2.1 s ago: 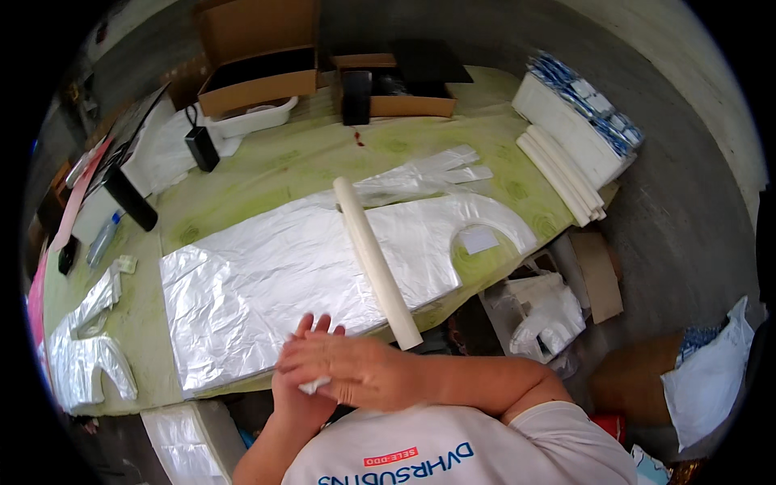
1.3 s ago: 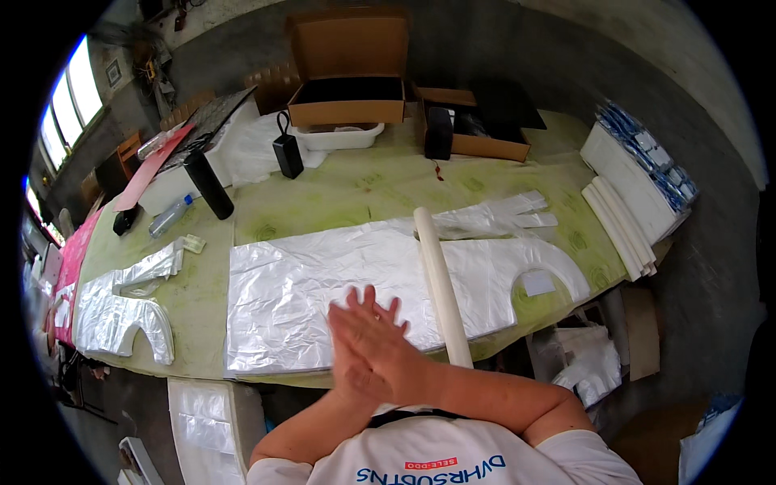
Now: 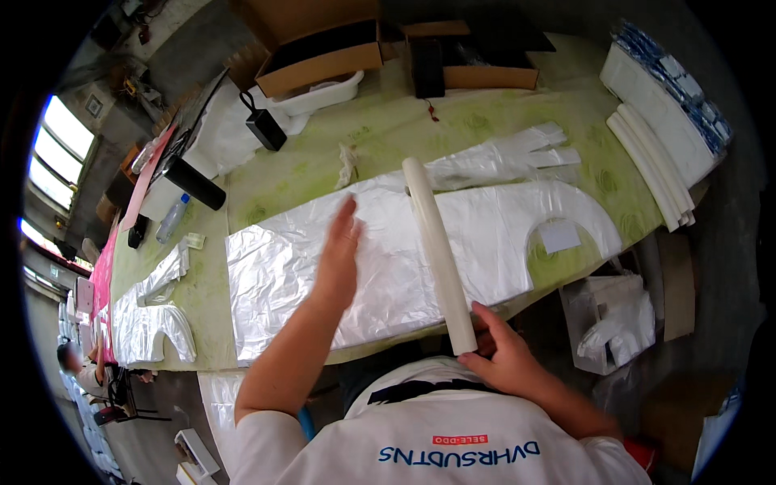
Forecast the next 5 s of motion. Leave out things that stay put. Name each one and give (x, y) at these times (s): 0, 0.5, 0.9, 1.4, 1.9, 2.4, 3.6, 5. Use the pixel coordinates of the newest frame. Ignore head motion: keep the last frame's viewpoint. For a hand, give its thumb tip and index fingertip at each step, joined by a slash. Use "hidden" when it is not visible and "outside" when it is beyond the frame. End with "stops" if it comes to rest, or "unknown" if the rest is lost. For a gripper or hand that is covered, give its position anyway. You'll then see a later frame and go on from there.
white tube roller: (440, 255) (445, 255) (442, 256) (420, 266) (425, 269) (415, 271) stops
white plastic apron: (386, 257) (386, 257) (386, 257) (386, 257) (386, 257) (386, 257) (472, 257) (376, 265)
crumpled white tissue: (348, 165) (350, 158) (317, 118) stops
left hand: (357, 221)/(350, 196) (366, 177)/(351, 167) (354, 159)/(345, 138) (435, 279)/(439, 246) (443, 278)/(449, 248) (491, 282)/(488, 263) (520, 213)/(505, 193) (336, 265)/(325, 245)
right hand: (461, 361)/(473, 307) (461, 361)/(471, 308) (462, 373)/(468, 317) (452, 368)/(456, 315) (473, 357)/(469, 323) (478, 342)/(475, 323) (514, 226)/(503, 198) (541, 207)/(542, 187)

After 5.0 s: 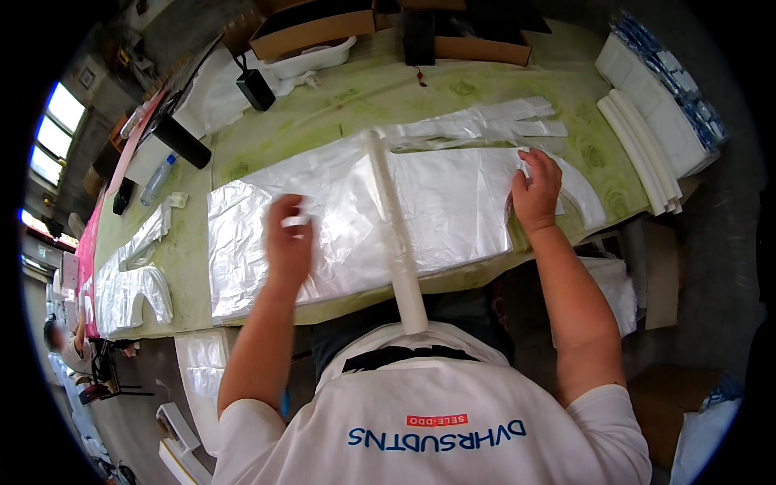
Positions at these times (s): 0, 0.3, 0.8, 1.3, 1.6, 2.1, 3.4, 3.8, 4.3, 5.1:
white tube roller: (395, 230) (395, 230) (395, 230) (395, 230) (395, 230) (385, 232) (281, 255) (241, 264) (213, 275) (351, 227)
white plastic apron: (352, 224) (335, 219) (325, 216) (312, 217) (312, 217) (323, 214) (262, 237) (231, 248) (208, 257) (322, 201)
left hand: (311, 221)/(301, 201) (375, 259)/(370, 229) (378, 266)/(375, 238) (376, 267)/(372, 239) (369, 268)/(366, 241) (355, 245)/(362, 231) (294, 289)/(283, 255) (266, 284)/(238, 251) (222, 287)/(193, 268) (338, 231)/(332, 209)
right hand: (520, 175)/(522, 154) (460, 235)/(453, 216) (399, 162)/(396, 147) (482, 90)/(500, 73) (621, 129)/(632, 124) (406, 318)/(393, 299) (370, 340)/(359, 332) (386, 332)/(375, 326) (404, 330)/(395, 322) (362, 322)/(358, 258)

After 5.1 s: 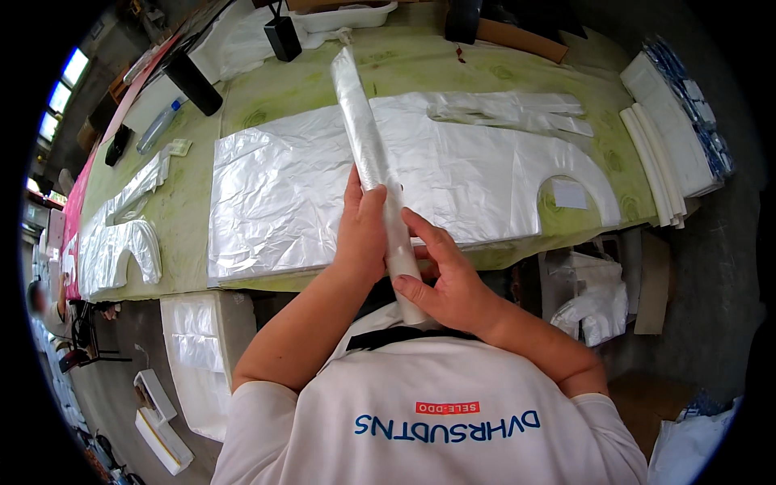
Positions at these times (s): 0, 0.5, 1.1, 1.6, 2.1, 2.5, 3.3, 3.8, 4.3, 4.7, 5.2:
white tube roller: (382, 188) (399, 186) (442, 215) (429, 225) (430, 226) (427, 234) (525, 310) (432, 205) (441, 125) (435, 146) (446, 230)
white plastic apron: (370, 152) (395, 150) (428, 192) (416, 209) (415, 209) (404, 211) (386, 187) (397, 229) (388, 194) (382, 195) (376, 186)
left hand: (375, 188)/(365, 165) (397, 186)/(378, 157) (372, 131)/(337, 102) (360, 146)/(354, 139) (352, 134)/(359, 140) (340, 136)/(339, 136) (352, 125)/(334, 93) (389, 283)/(421, 240) (381, 246)/(416, 223) (316, 197)/(334, 154) (366, 160)/(373, 145)
right hand: (396, 289)/(401, 218) (415, 275)/(420, 223) (475, 305)/(470, 269) (479, 318)/(470, 287) (475, 314)/(466, 283) (474, 319)/(481, 260) (554, 377)/(557, 344) (512, 238)/(503, 201) (498, 165)/(499, 134) (502, 187)/(497, 153) (525, 227)/(509, 198)

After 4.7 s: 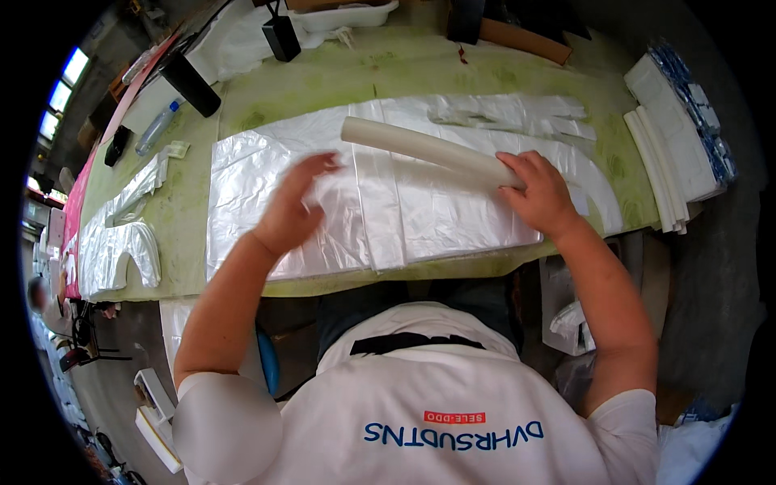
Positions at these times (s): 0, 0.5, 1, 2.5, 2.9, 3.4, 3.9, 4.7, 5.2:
white tube roller: (436, 150) (448, 236) (497, 145) (508, 150) stops
white plastic apron: (382, 200) (377, 189) (377, 189) (382, 202) (378, 200) (399, 222) (406, 229) (391, 225) (387, 211)
left hand: (315, 202)/(333, 159) (367, 164)/(373, 148) (364, 277)/(392, 229) (397, 249)/(394, 192) (405, 244)/(381, 186) (404, 288)/(393, 213) (388, 285)/(406, 233) (378, 268)/(383, 223) (370, 231)/(360, 226)
right hand: (505, 192)/(500, 157) (527, 233)/(511, 204) (543, 191)/(545, 158) (395, 214)/(403, 212) (396, 224)/(406, 204) (419, 263)/(421, 247) (439, 270)/(435, 250) (421, 258)/(411, 234) (407, 229)/(416, 223)

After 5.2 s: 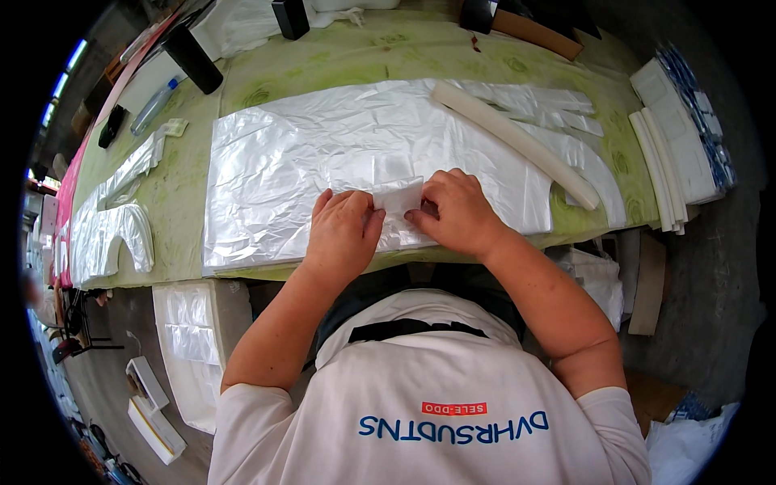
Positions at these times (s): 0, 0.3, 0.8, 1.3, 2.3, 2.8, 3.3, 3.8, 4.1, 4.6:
white plastic apron: (396, 194) (398, 187) (397, 185) (394, 184) (400, 297) (412, 289) (396, 290) (198, 344) (202, 342) (204, 364)
left hand: (380, 213)/(369, 209) (378, 206)/(371, 185) (399, 212)/(400, 165) (407, 267)/(409, 235) (385, 293)/(387, 282) (388, 294)/(387, 279) (363, 298)/(366, 289) (193, 339)/(194, 330) (204, 338)/(197, 330) (163, 358)/(184, 339)
right hand: (418, 213)/(426, 208) (417, 206)/(427, 203) (419, 197)/(426, 199) (417, 196)/(414, 162) (406, 287)/(405, 269) (417, 281)/(419, 265) (413, 280)/(412, 264) (405, 285)/(401, 272) (414, 283)/(409, 270) (415, 282)/(410, 273)

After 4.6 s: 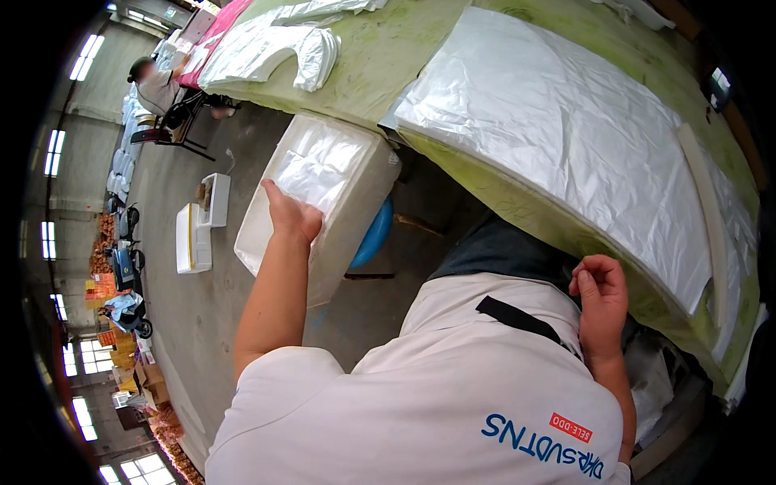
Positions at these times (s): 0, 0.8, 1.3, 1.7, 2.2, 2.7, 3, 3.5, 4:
white tube roller: (711, 216) (711, 216) (711, 216) (711, 216) (711, 216) (725, 223) (668, 192) (651, 207) (649, 217)
white plastic apron: (303, 209) (313, 194) (313, 194) (313, 194) hidden hidden hidden hidden hidden
left hand: (263, 178)/(296, 176) (285, 172)/(283, 172) (308, 144)/(305, 143) (284, 140)/(289, 138) (416, 132)/(437, 135) (616, 240)/(638, 239) (658, 253)/(678, 231) (642, 262)/(660, 226) (654, 255)/(676, 230)
right hand: (583, 273)/(585, 261) (597, 275)/(601, 265) (630, 291)/(635, 282) (667, 280)/(670, 272) (690, 278)/(705, 254) (707, 298)/(723, 272) (638, 278)/(666, 248) (607, 288)/(647, 252) (614, 300)/(643, 268)

